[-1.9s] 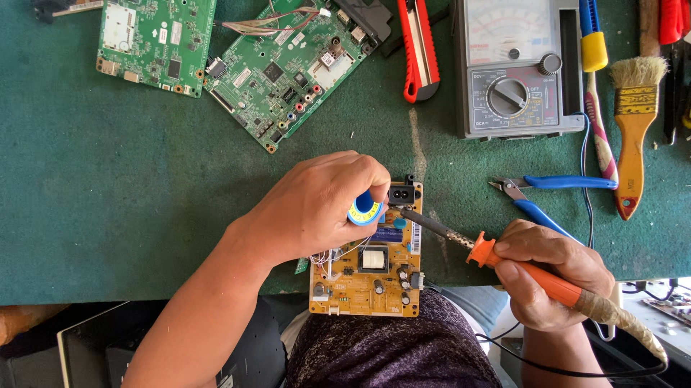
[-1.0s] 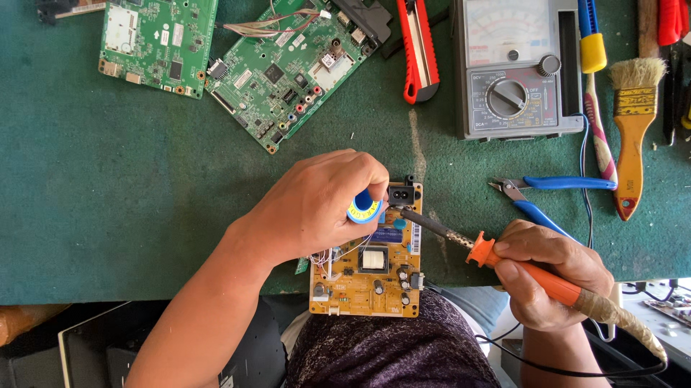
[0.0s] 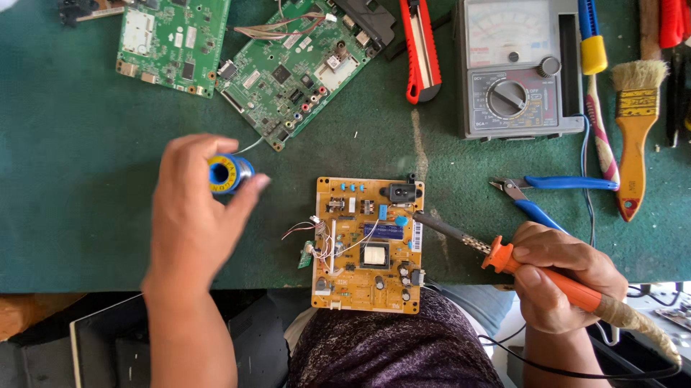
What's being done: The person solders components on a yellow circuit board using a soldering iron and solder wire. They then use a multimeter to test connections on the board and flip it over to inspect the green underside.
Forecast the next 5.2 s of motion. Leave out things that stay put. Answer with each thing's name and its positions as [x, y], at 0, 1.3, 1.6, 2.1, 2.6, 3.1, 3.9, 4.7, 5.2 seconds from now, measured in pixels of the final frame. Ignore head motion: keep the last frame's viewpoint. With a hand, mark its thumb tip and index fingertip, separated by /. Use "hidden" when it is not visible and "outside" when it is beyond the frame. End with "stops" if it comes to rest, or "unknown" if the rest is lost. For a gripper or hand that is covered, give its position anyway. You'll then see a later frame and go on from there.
orange-handled soldering iron: [518, 266] [525, 266] [524, 266] [516, 265] [511, 263] [505, 261] stops
left hand: [260, 178]/[226, 152] [370, 217]/[383, 210] [382, 207]/[383, 196] [378, 202]/[378, 199] [373, 201]/[378, 195] [373, 198]/[376, 195] [371, 195]/[373, 198] [370, 195]/[368, 200] [369, 194]/[364, 204]
right hand: [526, 269]/[527, 259] [532, 266]/[532, 258] [533, 265]/[533, 257] [522, 269]/[525, 260] [516, 267]/[517, 258] [505, 262]/[509, 253] [503, 261]/[506, 251] [514, 262]/[516, 254] [509, 260]/[509, 251]

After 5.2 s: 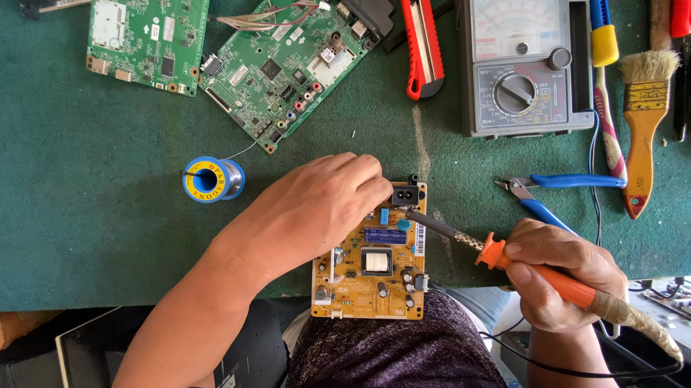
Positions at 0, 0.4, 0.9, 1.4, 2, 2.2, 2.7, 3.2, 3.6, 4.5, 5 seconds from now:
orange-handled soldering iron: [513, 262] [513, 262] [514, 263] [513, 263] [512, 262] [513, 263] [518, 264] [513, 263] [512, 262] [521, 266] [551, 262]
left hand: [369, 197]/[364, 208] [370, 199]/[366, 206] [369, 203]/[374, 204] [368, 204]/[368, 204] [370, 206]/[364, 207] [366, 205]/[363, 208] [357, 203]/[360, 210] [360, 204]/[360, 210] [361, 205]/[359, 211] [356, 204]/[355, 211] [354, 203]/[355, 211]
right hand: [517, 264]/[516, 254] [517, 264]/[518, 253] [518, 264]/[520, 254] [519, 266]/[519, 255] [514, 263]/[516, 253] [515, 262]/[515, 253] [525, 266]/[526, 257] [517, 265]/[518, 255] [517, 265]/[518, 253] [529, 269]/[530, 260] [576, 273]/[573, 262]

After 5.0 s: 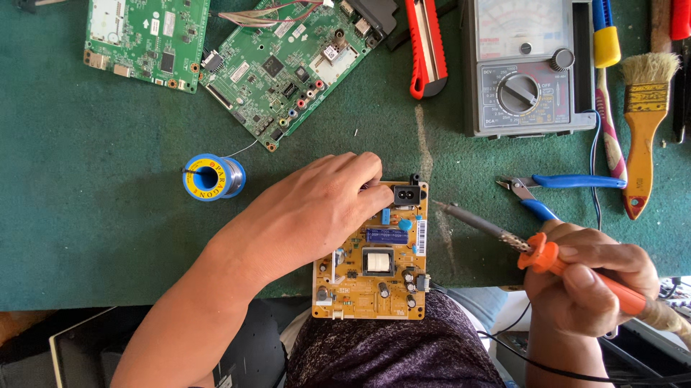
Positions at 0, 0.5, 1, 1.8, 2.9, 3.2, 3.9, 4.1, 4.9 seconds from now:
left hand: [357, 202]/[358, 210] [365, 203]/[360, 209] [368, 204]/[361, 208] [364, 203]/[360, 211] [358, 202]/[359, 211] [357, 202]/[359, 212] [366, 204]/[368, 206] [367, 204]/[378, 199] [367, 203]/[389, 193]
right hand: [578, 272]/[575, 262] [584, 275]/[587, 266] [586, 278]/[588, 266] [584, 278]/[585, 268] [583, 276]/[585, 266] [584, 277]/[584, 267] [582, 276]/[582, 264] [576, 274]/[577, 262] [569, 272]/[567, 264]

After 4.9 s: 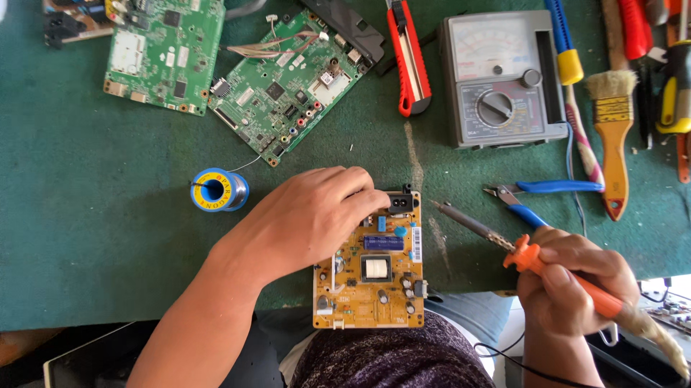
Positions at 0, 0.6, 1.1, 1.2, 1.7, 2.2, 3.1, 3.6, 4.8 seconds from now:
orange-handled soldering iron: [537, 263] [538, 265] [537, 272] [536, 272] [538, 273] [542, 263] outside outside hidden
red utility knife: [409, 59] [409, 59] [409, 59] [409, 59] [409, 59] [409, 59] [409, 59] [409, 59] [409, 37]
left hand: [362, 210]/[381, 200] [370, 207]/[361, 210] [370, 205]/[358, 209] [370, 203]/[357, 209] [354, 206]/[359, 207] [354, 211]/[371, 205] [373, 215]/[382, 219] [365, 205]/[372, 210] [362, 222]/[368, 220]
right hand: [556, 269]/[553, 262] [543, 268]/[550, 269] [545, 274]/[554, 275] [560, 282]/[555, 278] [562, 279]/[556, 276] [563, 273]/[561, 264] outside outside [404, 52]/[437, 10]

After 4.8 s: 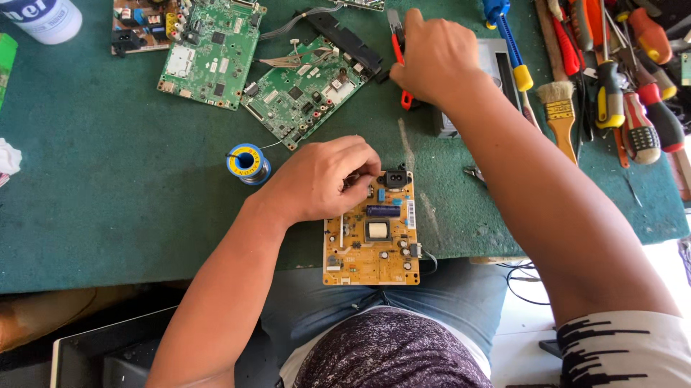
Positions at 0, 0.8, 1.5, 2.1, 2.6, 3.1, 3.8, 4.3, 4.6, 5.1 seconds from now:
red utility knife: [399, 56] [547, 110] [509, 246] [450, 225] [430, 202] [437, 219] [420, 214] [409, 208] [408, 202] [411, 203]
left hand: [366, 179]/[371, 176] [373, 186]/[370, 180] [376, 188]/[371, 183] [379, 185]/[364, 188] [379, 184]/[361, 187] [381, 188]/[367, 189] [377, 192]/[371, 192] [375, 191]/[366, 193] stops
right hand: [396, 68]/[419, 38] [561, 94]/[546, 72] [528, 246]/[519, 227] [453, 250]/[445, 211] [457, 222]/[431, 198] [450, 250]/[430, 206] [431, 235]/[410, 201] [426, 237]/[407, 200] [426, 243]/[410, 201] [433, 251]/[410, 205]

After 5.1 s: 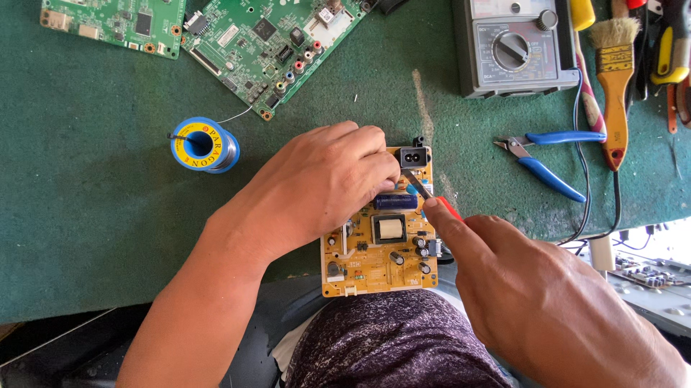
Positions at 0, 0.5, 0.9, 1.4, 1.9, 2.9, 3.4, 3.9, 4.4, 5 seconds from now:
red utility knife: [445, 210] [605, 196] outside outside outside stops
thin wire bundle with small green board: hidden hidden [187, 143] outside stops
red multimeter probe: hidden hidden hidden hidden hidden hidden hidden [590, 204] [485, 192] [476, 191]
black multimeter probe: hidden hidden hidden hidden hidden hidden hidden [351, 261] [386, 175] [408, 176]
left hand: [388, 181]/[372, 186] [363, 121]/[366, 122] outside outside [201, 272]/[187, 275] [384, 375]/[401, 363] [614, 374]/[612, 387] [385, 251]/[400, 213] [414, 176]/[415, 164] [422, 179]/[419, 172]
right hand: [463, 263]/[433, 201] [592, 219]/[624, 158] [683, 77]/outside outside [558, 266]/[552, 266] [582, 293]/[576, 298] [477, 378]/[477, 348] [555, 194]/[532, 181] [460, 189]/[456, 178] [456, 189]/[451, 180]

